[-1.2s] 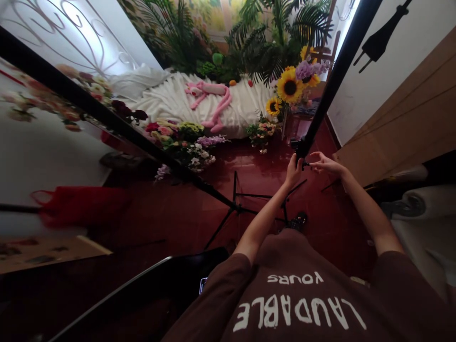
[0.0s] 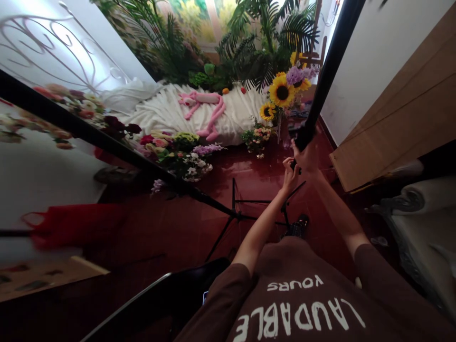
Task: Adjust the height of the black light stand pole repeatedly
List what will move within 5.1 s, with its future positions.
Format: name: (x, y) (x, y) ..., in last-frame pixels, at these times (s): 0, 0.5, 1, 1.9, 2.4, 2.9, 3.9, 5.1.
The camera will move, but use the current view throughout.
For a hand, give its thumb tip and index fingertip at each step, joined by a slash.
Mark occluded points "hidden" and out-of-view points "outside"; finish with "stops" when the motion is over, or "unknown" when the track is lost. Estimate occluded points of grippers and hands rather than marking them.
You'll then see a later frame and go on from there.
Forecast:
black light stand: (153, 171) (153, 171) (153, 171) (153, 171) (157, 176) (152, 173) (130, 166) (130, 155)
black light stand: (310, 125) (315, 102) (313, 111) (288, 162) stops
left hand: (299, 162)/(294, 157) (297, 162)/(298, 158) (298, 163)/(299, 160) (217, 196)/(222, 197) (191, 196)/(190, 195) (187, 191)/(193, 188) (188, 192)/(184, 187) (189, 191)/(190, 187)
right hand: (293, 138)/(309, 119) (297, 121)/(322, 80) (307, 166)/(308, 158) (278, 186)/(278, 183) (215, 199)/(214, 200) (202, 196)/(203, 194) (143, 183)/(144, 162) unknown

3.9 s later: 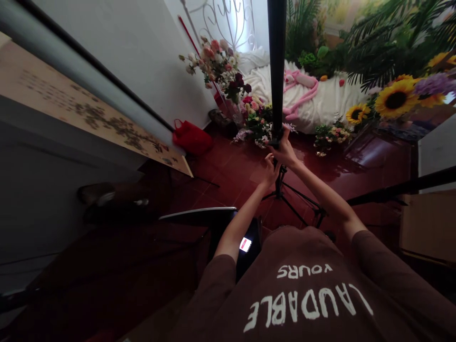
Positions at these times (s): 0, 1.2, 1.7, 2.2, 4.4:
black light stand: (277, 123) (278, 115) (278, 117) (277, 112) (277, 112)
black light stand: (403, 187) (403, 187) (403, 187) (403, 187) outside
left hand: (280, 160)/(276, 154) (280, 159)/(279, 156) (281, 159)/(279, 155) (302, 183)/(298, 180) (399, 194)/(397, 186)

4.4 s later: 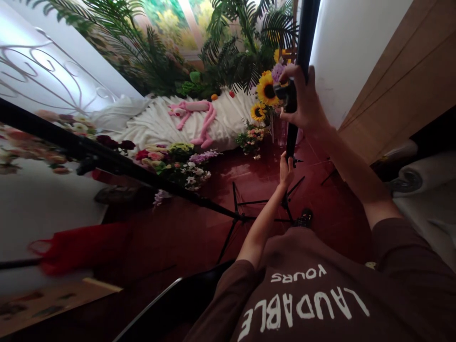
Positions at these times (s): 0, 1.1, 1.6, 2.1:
black light stand: (296, 103) (293, 130) (293, 131) (294, 147)
left hand: (290, 157)/(289, 152) (291, 158)/(290, 154) (289, 161)/(289, 156) (196, 216)/(204, 217)
right hand: (277, 117)/(280, 92) (301, 156)/(305, 152) (300, 162)/(302, 162) (272, 190)/(272, 189)

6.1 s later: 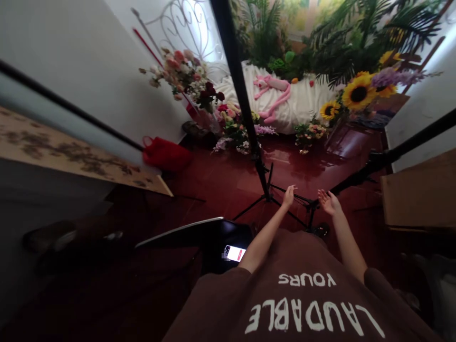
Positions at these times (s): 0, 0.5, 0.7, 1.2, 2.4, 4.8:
black light stand: (378, 162) (387, 153) (390, 149) (391, 150) (432, 121) (366, 167)
right hand: (326, 193)/(323, 189) (382, 185)/(378, 184) (378, 179)/(376, 177) (372, 184)/(377, 170) unknown

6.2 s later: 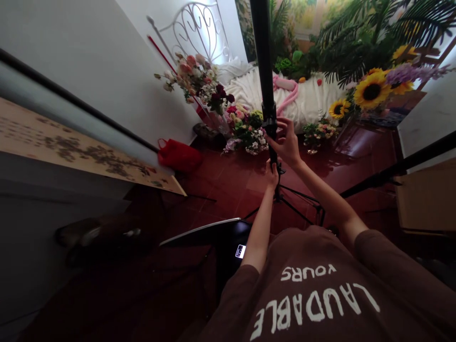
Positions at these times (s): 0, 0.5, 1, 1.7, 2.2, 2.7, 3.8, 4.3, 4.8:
black light stand: (395, 170) (395, 170) (395, 170) (395, 170) outside outside outside (435, 156) (423, 153)
left hand: (274, 161)/(273, 159) (275, 161)/(275, 160) (275, 161)/(274, 159) (320, 183)/(323, 181) (390, 176)/(389, 170) (392, 175)/(389, 170) (391, 176)/(388, 170) (388, 176)/(386, 169) (388, 177)/(384, 169)
right hand: (267, 138)/(274, 122) (283, 170)/(286, 168) unknown

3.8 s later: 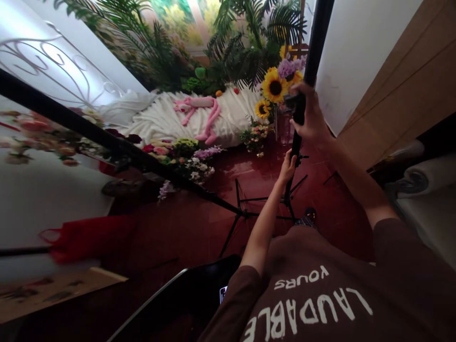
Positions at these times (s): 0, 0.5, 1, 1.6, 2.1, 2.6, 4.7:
black light stand: (139, 157) (139, 157) (139, 157) (139, 157) (139, 157) (139, 157) (171, 162)
black light stand: (301, 105) (300, 129) (300, 129) (300, 126) (299, 126) (298, 146) (298, 146)
left hand: (296, 154)/(295, 149) (295, 155)/(294, 149) (296, 155)/(294, 150) (295, 156)/(293, 150) (295, 159)/(293, 152) (205, 201)/(212, 200) (184, 192)/(195, 184)
right hand: (294, 117)/(293, 79) (290, 153)/(290, 133) (304, 161)/(305, 151) (305, 153)/(306, 150) (306, 157)/(306, 156) (275, 187)/(277, 187) (181, 193)/(163, 185)

